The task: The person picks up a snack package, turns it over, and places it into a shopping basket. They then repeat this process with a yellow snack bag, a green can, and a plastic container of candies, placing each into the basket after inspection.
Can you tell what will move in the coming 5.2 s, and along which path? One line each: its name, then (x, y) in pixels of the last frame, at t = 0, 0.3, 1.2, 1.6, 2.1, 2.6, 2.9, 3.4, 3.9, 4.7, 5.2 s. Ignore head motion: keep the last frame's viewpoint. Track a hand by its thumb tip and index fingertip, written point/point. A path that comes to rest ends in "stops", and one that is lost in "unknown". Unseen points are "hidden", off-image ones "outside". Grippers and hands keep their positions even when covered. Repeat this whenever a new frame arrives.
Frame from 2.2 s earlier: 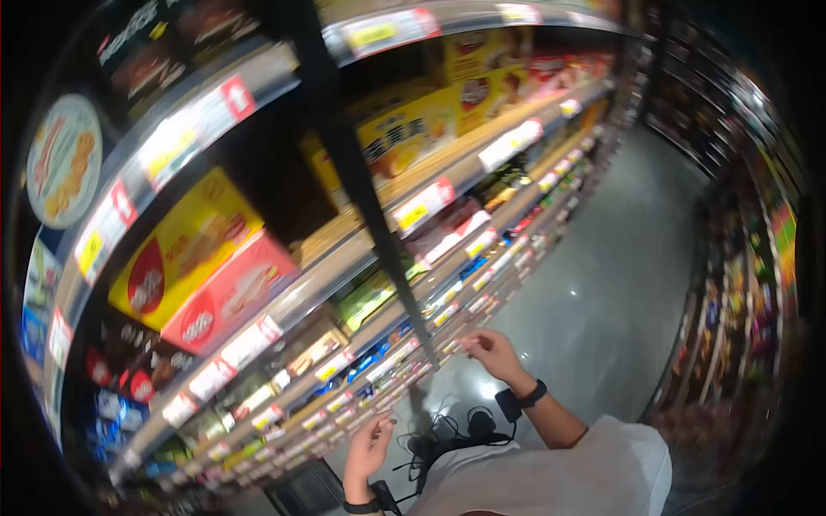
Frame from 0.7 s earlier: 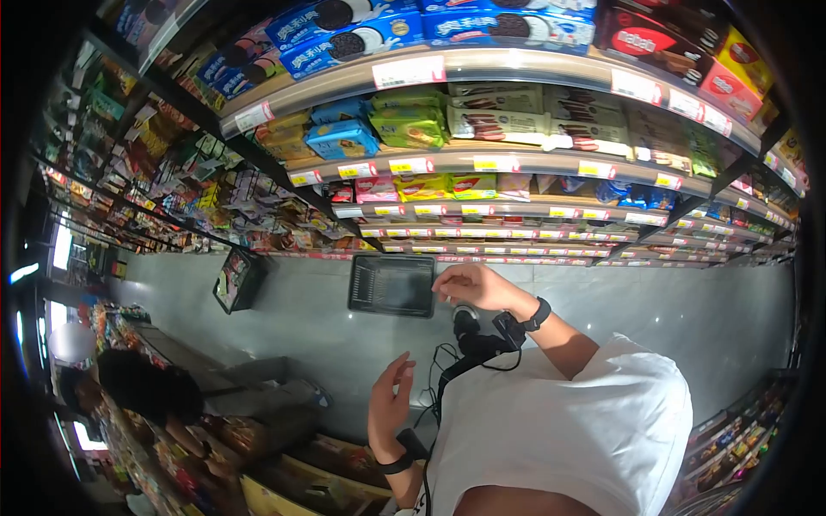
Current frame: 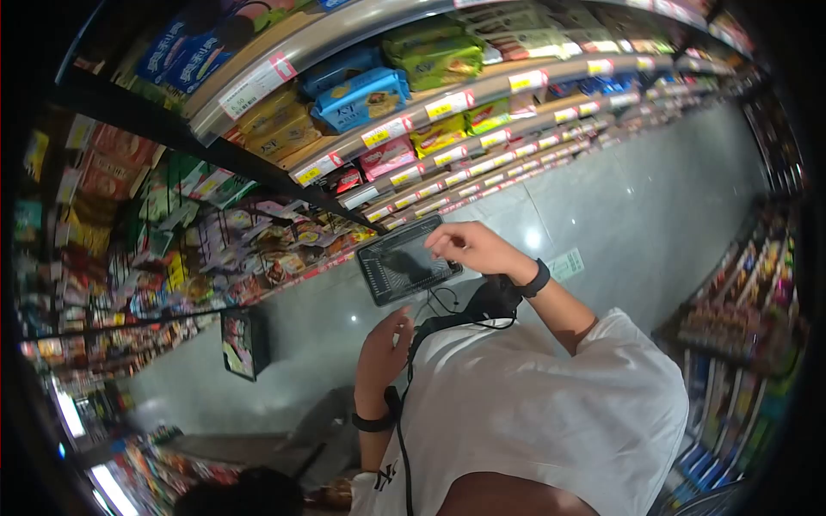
left hand: (409, 326)/(406, 309) (412, 349)/(416, 329) (466, 333)/(467, 313) (415, 313)/(427, 295) (413, 325)/(424, 306) (508, 400)/(510, 381) (536, 414)/(541, 398) (557, 414)/(562, 399) (580, 408)/(581, 393) (646, 238)/(638, 230) (648, 191)/(641, 185)
right hand: (438, 253)/(429, 250) (484, 286)/(475, 281) (485, 292)/(479, 284) (454, 277)/(453, 266) (446, 301)/(449, 288) (544, 369)/(543, 353) (571, 394)/(572, 381) (586, 399)/(587, 386) (604, 406)/(605, 398) (679, 284)/(676, 280) (699, 229)/(694, 227)

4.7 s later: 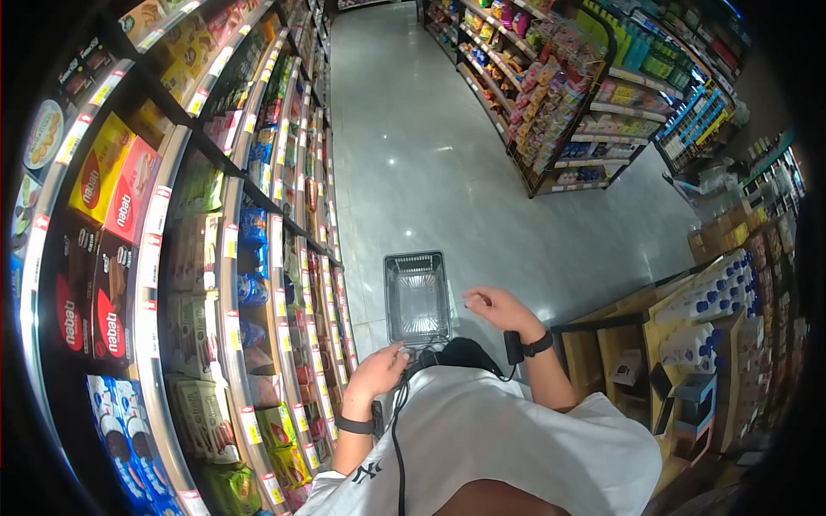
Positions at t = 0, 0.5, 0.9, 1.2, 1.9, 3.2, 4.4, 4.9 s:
left hand: (406, 357)/(400, 344) (360, 319)/(356, 311) (368, 228)/(365, 229) (377, 179)/(373, 182) (366, 127)/(365, 133) (369, 63)/(367, 71) (336, 64)/(334, 69) (326, 66)/(323, 72)
right hand: (470, 305)/(466, 298) (415, 248)/(412, 246) (427, 169)/(422, 170) (429, 136)/(425, 138) (438, 100)/(434, 102) (408, 41)/(405, 44) (369, 41)/(367, 46) (345, 43)/(342, 48)

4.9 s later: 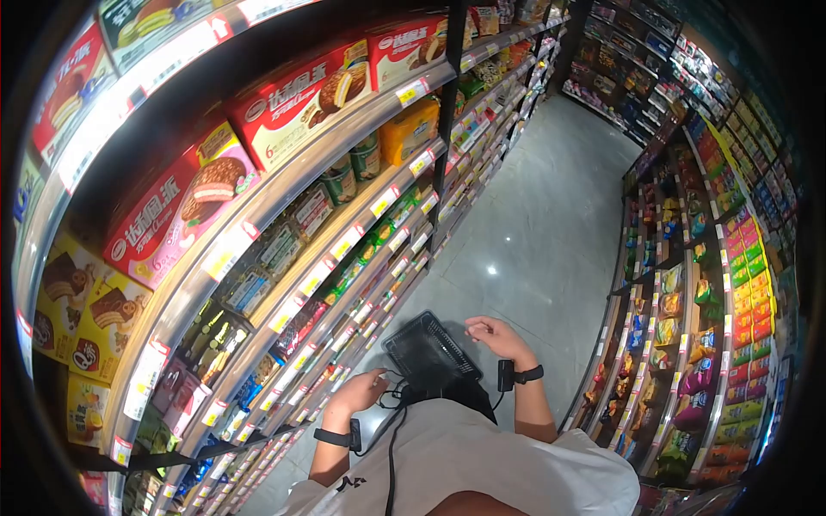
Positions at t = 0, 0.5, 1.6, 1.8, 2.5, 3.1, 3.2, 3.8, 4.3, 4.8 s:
yellow snack bag: (410, 130) (410, 130) (410, 130) (410, 130) (408, 134) (420, 134) (425, 133) (525, 217) (526, 242) (481, 286)
left hand: (387, 383)/(385, 371) (444, 356)/(434, 348) (555, 298)/(546, 295) (531, 297)/(521, 295) (399, 308)/(392, 305) (414, 283)/(405, 281) (428, 278)/(418, 275) (516, 220)/(508, 219) (525, 256)/(515, 248) (490, 321)/(475, 308)
right hand: (471, 332)/(466, 325) (516, 315)/(510, 313) (588, 299)/(581, 299) (571, 289)/(564, 289) (398, 139)/(412, 117) (435, 129)/(438, 114) (450, 126)/(453, 111) (572, 186)/(554, 179) (566, 200)/(545, 193) (518, 230)/(493, 233)

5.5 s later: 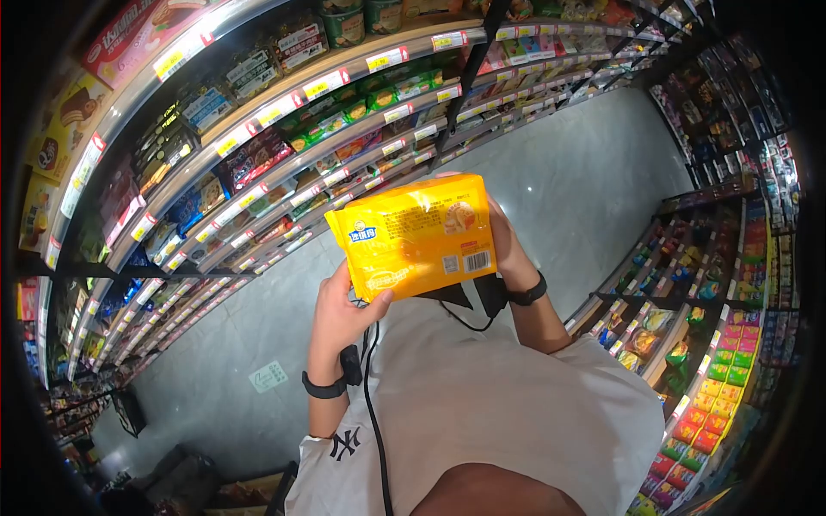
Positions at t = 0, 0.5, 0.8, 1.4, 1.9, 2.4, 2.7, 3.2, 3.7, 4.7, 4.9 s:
yellow snack bag: (414, 237) (407, 248) (401, 252) (384, 256) (384, 254) (397, 235) (422, 202) (455, 180) (431, 229) (410, 232) (410, 232)
left hand: (389, 293)/(379, 261) (382, 306)/(371, 276) (371, 306)/(362, 278) (352, 308)/(348, 285) (351, 304)/(348, 284) (369, 276)/(360, 258) (402, 236)/(388, 216) (438, 183)/(430, 179) (422, 225)/(417, 230) (390, 237)/(391, 242) (389, 217)/(395, 224)
right hand: (474, 195)/(441, 181) (459, 209)/(433, 190) (451, 220)/(427, 203) (438, 223)/(414, 209) (432, 219)/(410, 208) (447, 192)/(426, 187) (469, 169)/(453, 154) (478, 162)/(477, 151) (439, 211)/(448, 212) (440, 237)/(441, 236) (484, 223)/(483, 223)

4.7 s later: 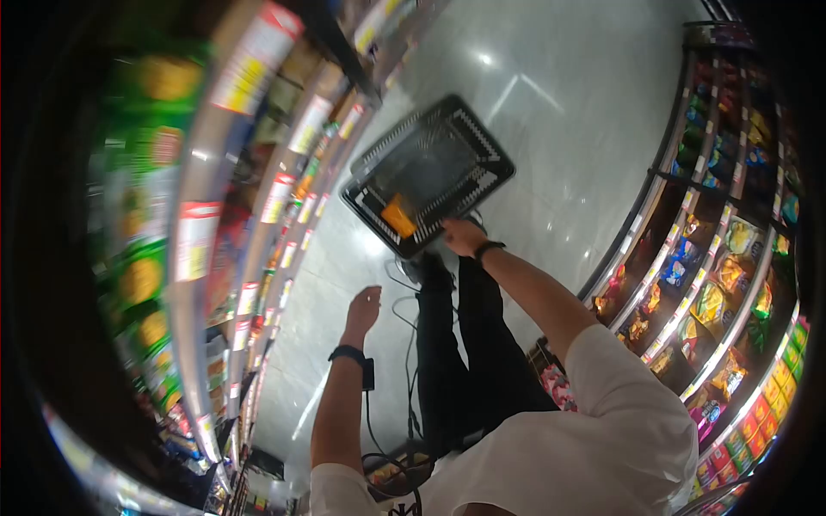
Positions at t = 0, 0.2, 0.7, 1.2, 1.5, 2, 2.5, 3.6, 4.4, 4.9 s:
green can with gray lid: hidden hidden hidden hidden hidden (101, 271) (237, 233) (446, 144) stops
left hand: (375, 291)/(380, 288) (354, 342)/(368, 331) (386, 445)/(391, 427) (335, 461)/(340, 446) (345, 452)/(352, 440) (339, 443)/(337, 427) (321, 515)/(311, 475) (419, 443)/(422, 422) (370, 505)/(366, 482) (351, 513)/(348, 495)
right hand: (444, 237)/(445, 229) (514, 234)/(511, 229) (523, 398)/(508, 380) unknown

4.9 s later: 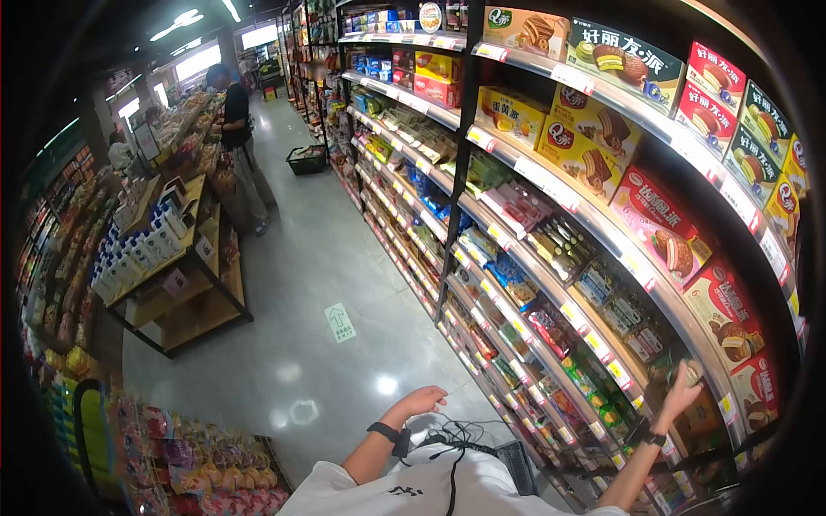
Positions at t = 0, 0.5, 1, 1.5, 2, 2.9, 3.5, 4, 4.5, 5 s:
green can with gray lid: (689, 374) (603, 445) (517, 507) (471, 511) (411, 510) outside outside outside outside outside
left hand: (443, 393)/(447, 395) (514, 437)/(524, 402) outside/(524, 488) outside/(475, 495) outside/(418, 500) outside unknown
right hand: (684, 363)/(696, 372) (600, 453)/(631, 435) outside/(543, 481) outside/(514, 503) outside outside unknown

